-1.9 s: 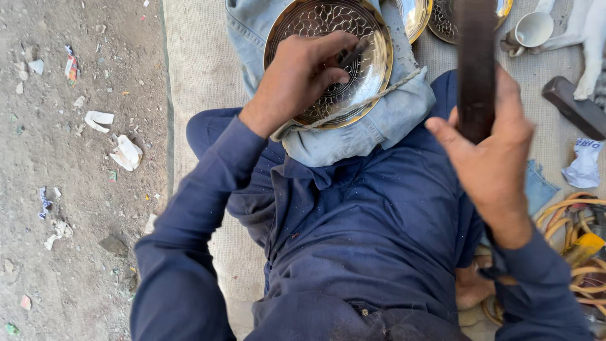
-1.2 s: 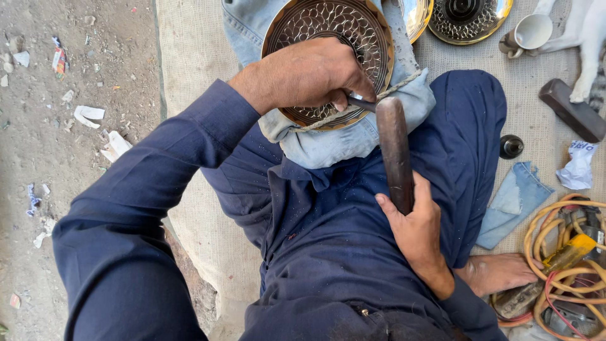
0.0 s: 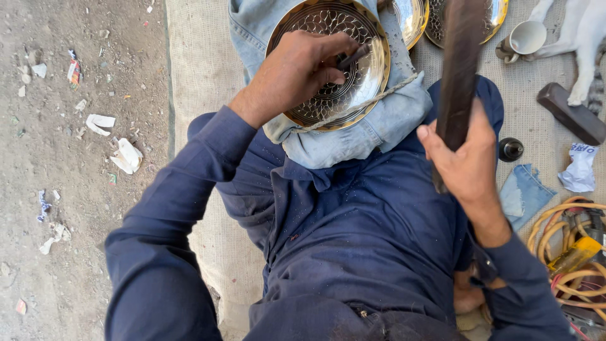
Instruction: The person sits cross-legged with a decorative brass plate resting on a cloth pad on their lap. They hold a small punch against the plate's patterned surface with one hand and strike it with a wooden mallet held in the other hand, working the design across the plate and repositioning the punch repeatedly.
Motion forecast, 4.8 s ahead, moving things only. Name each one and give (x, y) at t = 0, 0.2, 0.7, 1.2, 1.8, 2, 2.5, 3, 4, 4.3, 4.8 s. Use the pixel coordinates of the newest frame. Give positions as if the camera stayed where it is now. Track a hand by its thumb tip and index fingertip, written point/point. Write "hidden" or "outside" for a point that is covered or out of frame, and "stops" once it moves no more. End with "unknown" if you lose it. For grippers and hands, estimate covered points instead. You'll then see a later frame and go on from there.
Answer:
small metal punch: (351, 59) (337, 50) (317, 50) (331, 36) (312, 49) (316, 47) (333, 41) (370, 45) (212, 114) (231, 94) (269, 54)
dark wooden mallet stick: (457, 90) (455, 58) (413, 63) (454, 54) (382, 27) (385, 29) (444, 38) (477, 80) (501, 181) hidden hidden
left hand: (346, 78)/(354, 47) (338, 69)/(338, 37) (326, 67)/(316, 39) (344, 53)/(329, 16) (331, 54)/(306, 35) (335, 55)/(307, 29) (347, 55)/(327, 18) (365, 67)/(374, 26) (221, 111)/(212, 99) (261, 39)/(243, 28) (284, 39)/(272, 45)
right hand: (420, 128)/(443, 108) (425, 90)/(460, 30) (431, 112)/(428, 42) (457, 101)/(488, 32) (430, 55)/(429, 21) (435, 59)/(431, 27) (449, 71)/(445, 26) (463, 126)/(500, 69) (489, 188)/(513, 177) (489, 172)/(498, 154) (377, 88)/(399, 57)

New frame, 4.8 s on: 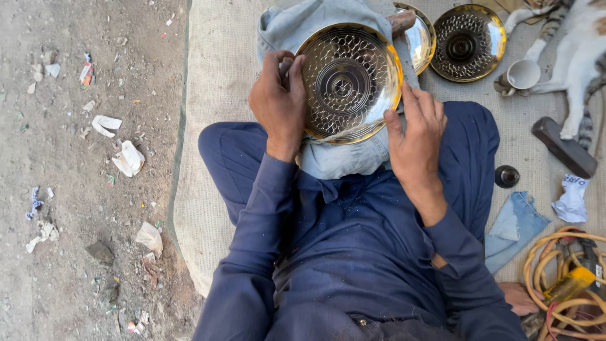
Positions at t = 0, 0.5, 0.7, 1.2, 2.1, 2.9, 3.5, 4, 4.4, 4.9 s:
small metal punch: (285, 70) (285, 103) (300, 116) (287, 102) (300, 135) (266, 129) (234, 143) (246, 100) (279, 86) (285, 102)
dark wooden mallet stick: hidden hidden hidden hidden hidden hidden hidden (528, 182) (433, 99) (402, 81)
left hand: (301, 58)/(288, 62) (287, 97)/(276, 107) (302, 112)/(291, 119) (304, 90)/(288, 106) (315, 125)/(302, 138) (281, 119)/(274, 120) (245, 137)/(241, 131) (264, 98)/(251, 85) (294, 74)/(282, 90) (298, 90)/(283, 110)
right hand: (384, 109)/(405, 82) (379, 74)/(387, 50) (372, 49)/(379, 18) (400, 77)/(408, 63) (390, 68)/(398, 39) (469, 113)/(490, 85) (491, 202)/(490, 190) (503, 180)/(508, 184) (407, 114)/(408, 99) (375, 93)/(388, 89)

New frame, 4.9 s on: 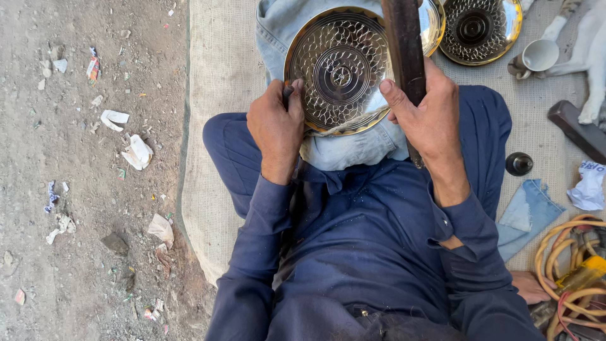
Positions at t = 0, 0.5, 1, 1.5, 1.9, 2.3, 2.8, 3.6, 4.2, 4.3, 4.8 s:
small metal punch: (288, 92) (251, 107) (290, 68) (291, 65) (320, 68) (319, 68) (349, 58) (384, 82) (323, 63) (322, 64) (313, 63)
dark wooden mallet stick: (408, 66) (484, 116) (475, 127) (484, 115) (472, 74) (408, 37) (448, 61) (491, 120) (416, 35) (398, 33) (382, 28)
left hand: (301, 79)/(287, 101) (254, 107)/(250, 97) (307, 68)/(281, 46) (308, 71)/(283, 46) (333, 76)/(310, 49) (334, 74)/(308, 52) (353, 77)/(351, 37) (372, 94)/(405, 66) (337, 74)/(321, 47) (336, 74)/(318, 48) (330, 69)/(302, 48)
right hand: (380, 80)/(394, 75) (443, 143)/(457, 126) (447, 143)/(453, 131) (446, 142)/(460, 136) (448, 102)/(484, 47) (423, 77)/(418, 20) (460, 101)/(473, 38) (441, 154)/(485, 118) (434, 83)/(428, 10) (434, 85)/(421, 14) (422, 55)/(412, 7)

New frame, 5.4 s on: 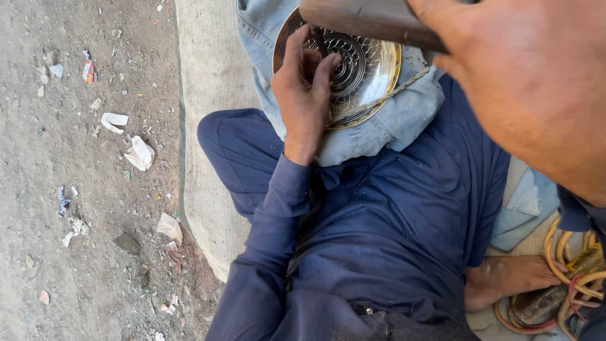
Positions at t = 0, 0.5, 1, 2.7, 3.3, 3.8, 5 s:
small metal punch: (321, 45) (370, 46) (382, 77) (308, 43) (305, 55) (307, 56) (338, 50)
dark wooden mallet stick: (398, 21) (497, 77) (439, 140) hidden (413, 23) (376, 31) (438, 54)
left hand: (334, 56)/(311, 26) (365, 68)/(378, 27) (368, 86)/(398, 57) (324, 55)/(302, 28) (323, 62)/(292, 39) (323, 62)/(291, 36) (348, 69)/(340, 29)
right hand: (429, 41)/(421, 1) (453, 129)/(494, 64) (419, 172)/(462, 127) unknown

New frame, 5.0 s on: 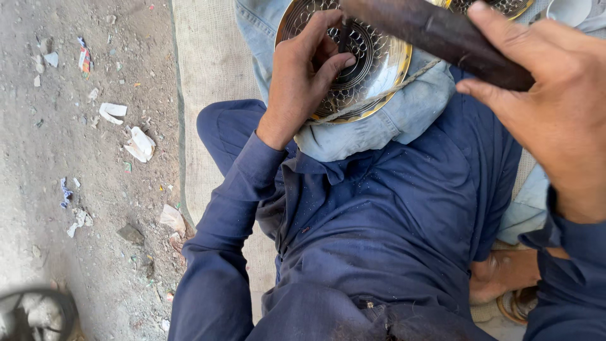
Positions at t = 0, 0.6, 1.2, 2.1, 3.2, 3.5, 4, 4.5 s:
small metal punch: (343, 38) (385, 59) (383, 91) (379, 57) (299, 45) (289, 47) (271, 51) (356, 24)
dark wooden mallet stick: (450, 43) (450, 119) (421, 156) (437, 111) (379, 23) (465, 37) (409, 30) (453, 100)
left hand: (353, 58)/(345, 15) (373, 75)/(396, 41) (372, 98)/(405, 77) (366, 71)/(388, 41) (318, 51)/(287, 32) outside (298, 47)/(282, 44) (356, 61)/(361, 17)
right hand: (466, 90)/(491, 3) (435, 158)/(483, 112) (400, 192)/(439, 162) (427, 151)/(465, 104) (425, 61)/(429, 6) (436, 66)/(456, 28) (380, 47)/(396, 19) (425, 140)/(450, 110)

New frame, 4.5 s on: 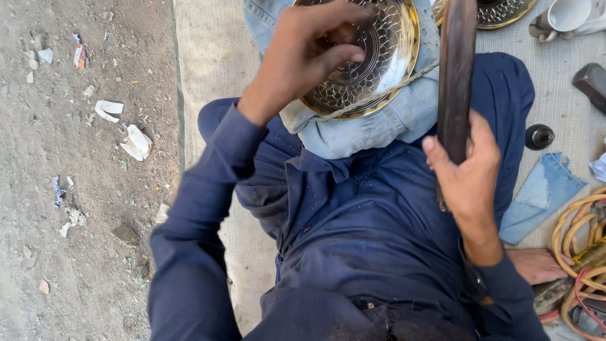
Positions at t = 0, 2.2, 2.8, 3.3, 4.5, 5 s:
small metal punch: (360, 21) (313, 32) (350, 31) (385, 52) (241, 12) (280, 4)
dark wooden mallet stick: (454, 99) hidden (499, 50) (469, 107) (474, 124) (398, 66)
left hand: (359, 58)/(365, 14) (330, 46)/(307, 19) (356, 52)/(354, 9) (372, 70)/(396, 34) (279, 20)/outside (303, 14)/outside

